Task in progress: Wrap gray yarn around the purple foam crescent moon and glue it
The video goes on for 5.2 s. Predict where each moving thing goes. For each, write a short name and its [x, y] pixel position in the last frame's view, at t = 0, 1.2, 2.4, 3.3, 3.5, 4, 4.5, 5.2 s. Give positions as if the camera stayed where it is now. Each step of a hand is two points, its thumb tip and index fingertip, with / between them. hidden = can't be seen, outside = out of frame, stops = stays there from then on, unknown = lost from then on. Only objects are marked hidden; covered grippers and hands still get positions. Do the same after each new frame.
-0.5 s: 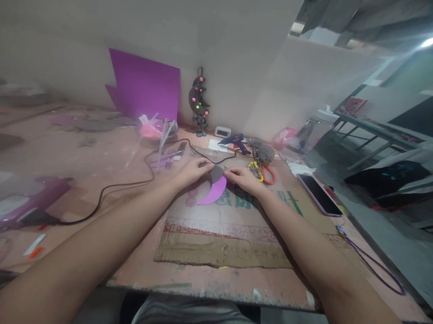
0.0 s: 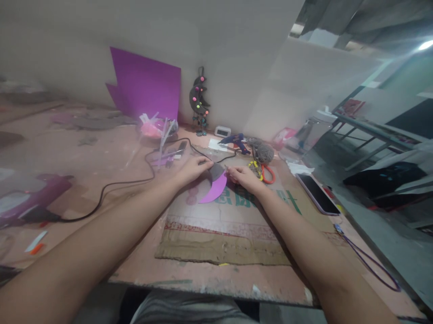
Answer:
purple foam crescent partly wrapped in gray yarn: [217, 184] [218, 184] [221, 177] [222, 173] [224, 176] [225, 167] [222, 172] [219, 171]
left hand: [214, 163]/[213, 168] [215, 164]/[213, 168] [213, 161]/[211, 167] [213, 160]/[208, 169] [215, 163]/[211, 171] [214, 160]/[212, 160] [209, 152]/[215, 160] [211, 156]/[206, 166]
right hand: [227, 166]/[229, 178] [223, 175]/[227, 184] [225, 173]/[231, 182] [226, 174]/[232, 183] [228, 171]/[232, 182] [228, 177]/[231, 179] [236, 174]/[235, 176] [235, 175]/[236, 163]

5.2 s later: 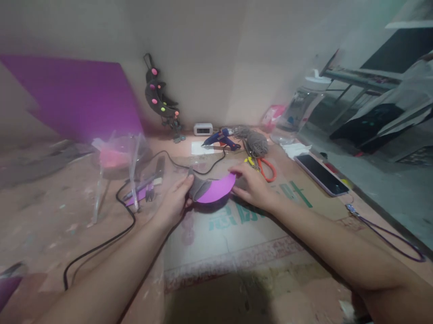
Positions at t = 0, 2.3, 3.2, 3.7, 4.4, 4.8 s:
purple foam crescent partly wrapped in gray yarn: [211, 191] [195, 169] [198, 171] stops
blue hot glue gun: [221, 138] [221, 138] [221, 137] [225, 134] [239, 175] [235, 186]
left hand: [196, 176]/[195, 188] [182, 169]/[181, 175] [187, 171]/[186, 175] [187, 171]/[186, 175] [187, 172]/[185, 177] [189, 173]/[188, 178]

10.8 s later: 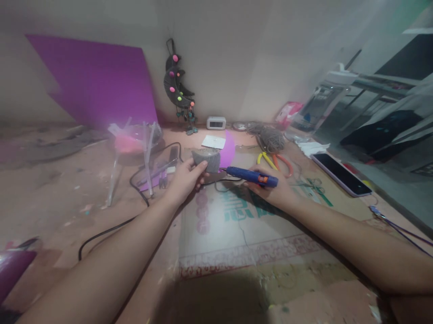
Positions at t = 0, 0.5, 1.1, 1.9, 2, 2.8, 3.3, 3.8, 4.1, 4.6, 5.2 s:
blue hot glue gun: [253, 176] [253, 176] [253, 175] [255, 172] [255, 172] [257, 169] stops
right hand: [244, 185]/[247, 178] [244, 183]/[248, 178] [246, 182]/[249, 177] [246, 179]/[249, 174] [246, 179]/[250, 174] [247, 177]/[252, 171] [251, 176]/[252, 173] [250, 177]/[251, 170] [251, 177]/[252, 166] [250, 177]/[252, 169] [249, 177]/[253, 172]

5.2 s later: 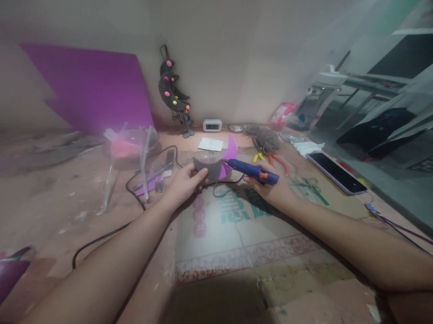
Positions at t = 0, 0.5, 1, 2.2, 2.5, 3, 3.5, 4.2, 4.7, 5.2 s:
purple foam crescent partly wrapped in gray yarn: [221, 167] [221, 168] [220, 167] [217, 163] [218, 165] [218, 165] [210, 154] [224, 173] [227, 179] [229, 183]
blue hot glue gun: [254, 171] [253, 171] [252, 172] [276, 120] [226, 129] [222, 136] [223, 143] stops
left hand: [210, 169]/[207, 172] [210, 170]/[206, 173] [210, 168]/[205, 173] [206, 165]/[201, 172] [208, 166]/[203, 172] [207, 168]/[204, 173] [204, 162]/[202, 170] [213, 171]/[210, 174] [213, 173]/[216, 171] [213, 175]/[217, 176]
right hand: [244, 179]/[248, 173] [244, 179]/[249, 174] [243, 180]/[248, 174] [263, 129]/[259, 134] [225, 137]/[226, 133] [229, 140]/[231, 127] [219, 180]/[215, 172] [230, 171]/[234, 180] [239, 157]/[240, 161] [242, 164]/[246, 167]

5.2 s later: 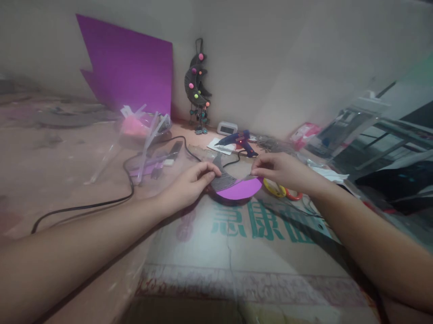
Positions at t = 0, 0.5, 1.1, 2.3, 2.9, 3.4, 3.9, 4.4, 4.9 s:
purple foam crescent partly wrapped in gray yarn: [232, 188] [229, 182] [230, 172] [233, 171] [235, 178] [235, 185] [233, 187] [241, 177] [240, 173]
left hand: [217, 174]/[220, 177] [215, 171]/[218, 173] [214, 169]/[216, 166] [219, 182]/[220, 172] [218, 174]/[219, 168] [223, 186]/[234, 174] [221, 182]/[226, 181] [220, 173]/[218, 178] [218, 174]/[216, 176]
right hand: [251, 171]/[255, 176] [247, 163]/[245, 160] [245, 163]/[246, 178] [247, 162]/[246, 177] [242, 166]/[244, 180] [237, 173]/[236, 179] [232, 180]/[233, 186] [244, 167]/[241, 170] [237, 172]/[235, 178]

